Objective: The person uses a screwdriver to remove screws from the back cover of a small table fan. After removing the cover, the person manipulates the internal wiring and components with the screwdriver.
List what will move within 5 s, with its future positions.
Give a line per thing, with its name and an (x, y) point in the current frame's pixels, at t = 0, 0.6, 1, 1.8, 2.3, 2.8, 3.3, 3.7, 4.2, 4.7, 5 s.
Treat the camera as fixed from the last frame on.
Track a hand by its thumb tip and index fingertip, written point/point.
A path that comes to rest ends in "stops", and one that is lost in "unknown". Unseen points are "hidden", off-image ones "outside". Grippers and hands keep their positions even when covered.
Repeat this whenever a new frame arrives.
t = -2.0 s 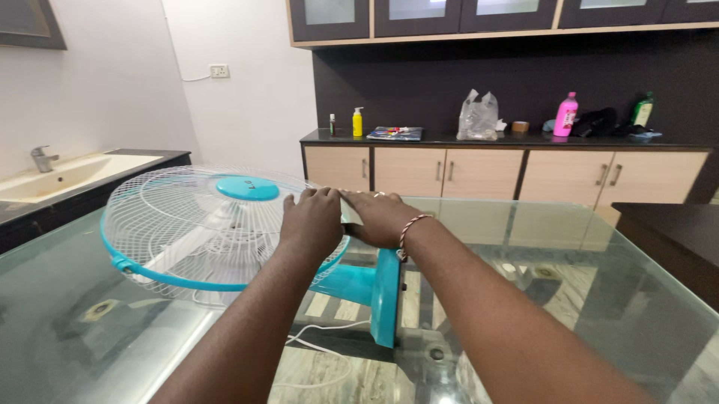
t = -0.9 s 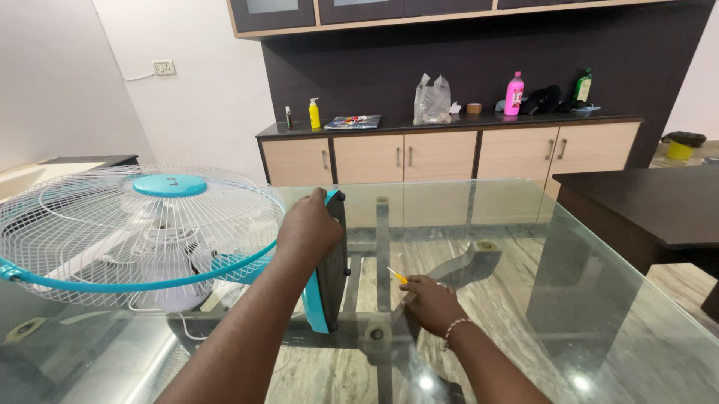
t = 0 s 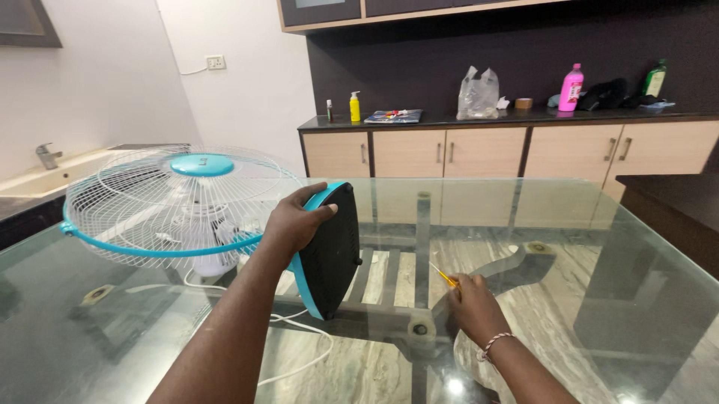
teal and white table fan: (225, 224) (189, 229) (180, 230) (172, 227) stops
yellow screwdriver: (448, 279) (281, 263) (258, 266) (215, 277) (219, 293) (205, 276) (211, 281) (211, 283) (212, 285) (209, 280) (214, 288)
left hand: (335, 209)/(324, 186) (284, 224)/(282, 196) (270, 226)/(271, 195) (230, 238)/(238, 206) stops
right hand: (453, 291)/(455, 278) (292, 275)/(284, 255) (268, 274)/(263, 260) (233, 291)/(201, 264) (212, 274)/(195, 284) (222, 279)/(216, 266) (216, 281)/(210, 282) (215, 276)/(211, 270) (216, 294)/(211, 284) (212, 280)/(212, 274) (206, 293)/(210, 274)

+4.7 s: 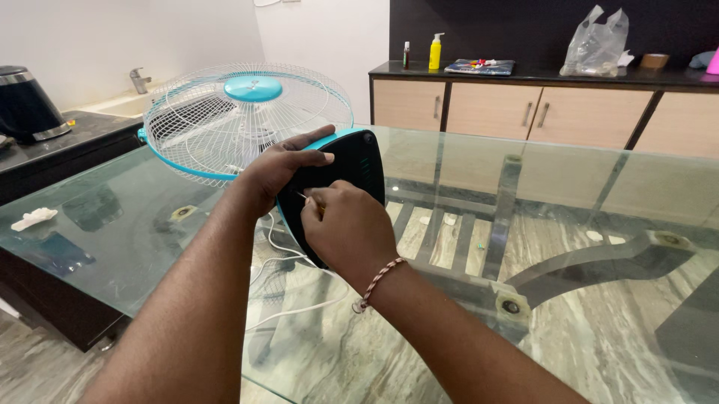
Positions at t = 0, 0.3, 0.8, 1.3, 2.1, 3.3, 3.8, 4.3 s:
yellow screwdriver: (311, 201) (313, 210) (311, 205) (316, 209) (317, 202) (316, 193) (316, 190) (326, 183)
right hand: (309, 203)/(307, 197) (301, 215)/(305, 197) (308, 203)/(299, 194) (308, 207)/(303, 197) (312, 219)/(313, 210) (291, 202)/(308, 192) stops

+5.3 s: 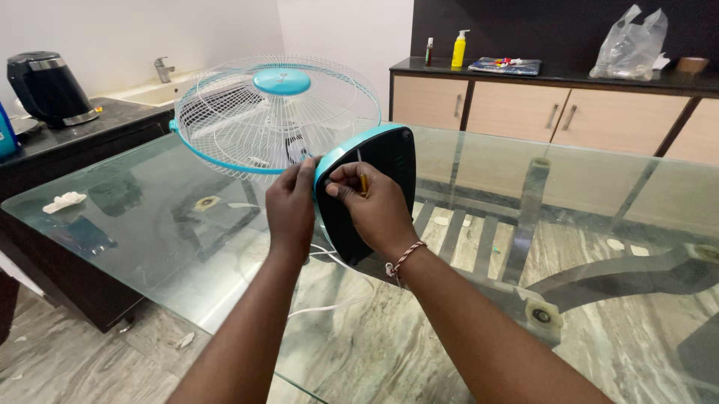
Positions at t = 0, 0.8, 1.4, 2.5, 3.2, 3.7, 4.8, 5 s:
teal and white table fan: (298, 140) (303, 140) (302, 141) (303, 141) (307, 152) stops
yellow screwdriver: (363, 178) (364, 177) (354, 171) (370, 181) (428, 244) (465, 263) (527, 239) (530, 242)
small black rubber foot with screw: (328, 183) (335, 172) (329, 180) (334, 184) (399, 233) (431, 254) (503, 238) (505, 238)
left hand: (307, 160)/(320, 157) (330, 187)/(323, 163) (328, 189)/(320, 163) (330, 191)/(319, 165) (394, 241)/(392, 228) (432, 257)/(431, 252) (496, 241)/(494, 237) (494, 244)/(495, 236)
right hand: (330, 188)/(334, 182) (340, 170)/(343, 171) (332, 182)/(339, 166) (336, 182)/(344, 180) (400, 230)/(397, 234) (434, 255)/(431, 259) (503, 240)/(507, 239) (508, 235)/(506, 244)

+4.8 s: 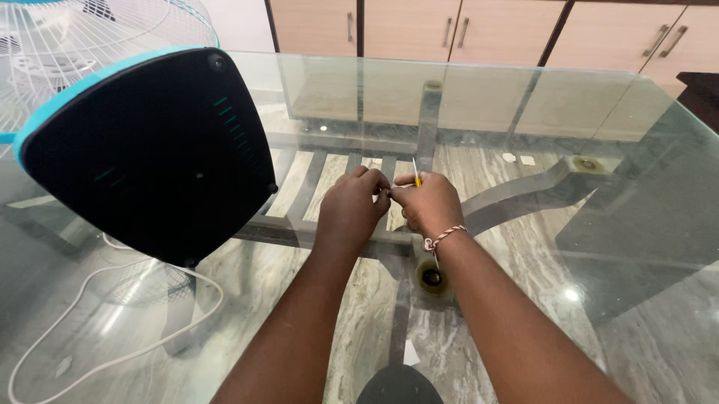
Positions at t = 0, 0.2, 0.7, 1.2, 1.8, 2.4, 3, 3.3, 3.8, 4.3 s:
teal and white table fan: (101, 118) (101, 118) (101, 118) (101, 118) (101, 118) (121, 100) (122, 103) (121, 100) (130, 100) (136, 101)
yellow screwdriver: (418, 184) (421, 187) (431, 176) (315, 206) (287, 219) (229, 252) stops
left hand: (385, 192)/(383, 188) (383, 196)/(383, 187) (371, 193)/(371, 180) (262, 247)/(268, 237) (156, 242)/(149, 241) (205, 246)/(184, 229) (203, 246)/(181, 229) (201, 244)/(182, 228) (204, 243)/(184, 228) (206, 243)/(188, 234)
right hand: (393, 190)/(398, 187) (398, 183)/(397, 193) (413, 161)/(425, 171) (323, 220)/(315, 190) (290, 228)/(278, 205) (247, 267)/(233, 247) (246, 265)/(235, 243) (244, 264)/(234, 245) (247, 260)/(238, 239) (248, 260)/(236, 239)

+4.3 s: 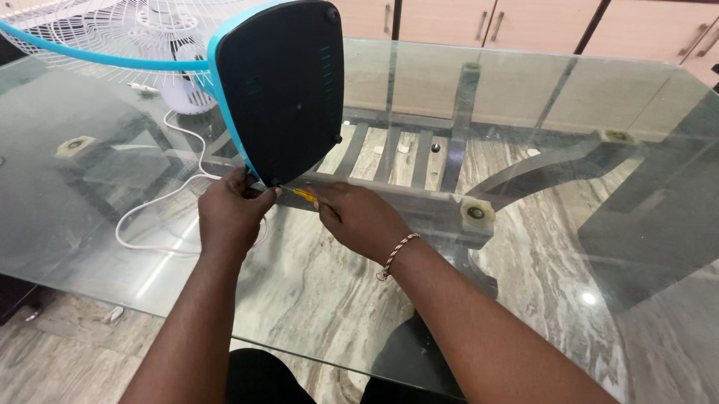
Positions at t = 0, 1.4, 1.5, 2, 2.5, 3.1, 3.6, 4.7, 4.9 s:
yellow screwdriver: (304, 195) (292, 192) (290, 189) (296, 194) (292, 185) (306, 198) stops
left hand: (277, 193)/(261, 185) (275, 193)/(258, 178) (274, 193)/(256, 176) (277, 193)/(253, 170) (278, 192)/(256, 175) (277, 192)/(259, 171) (277, 194)/(256, 169) stops
right hand: (319, 204)/(306, 188) (300, 206)/(297, 196) (313, 204)/(298, 189) (298, 200)/(294, 193) (316, 195)/(294, 192) (306, 208)/(295, 191) (306, 204)/(303, 179) (313, 207)/(296, 185) (307, 202)/(304, 190)

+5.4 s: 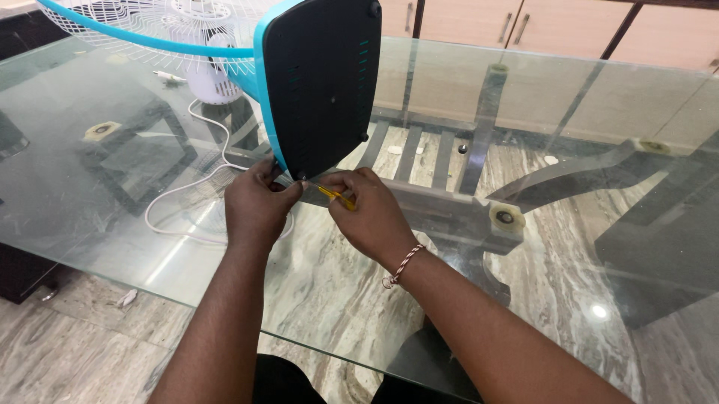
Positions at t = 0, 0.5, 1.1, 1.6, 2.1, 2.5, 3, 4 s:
yellow screwdriver: (336, 196) (337, 196) (344, 181) (330, 160) stops
right hand: (331, 200)/(321, 181) (339, 208)/(327, 179) (335, 188)/(340, 178) (315, 174)/(315, 179) (310, 185)/(314, 176) (303, 185)/(314, 177) (306, 180)/(315, 176) (313, 186)/(319, 184)

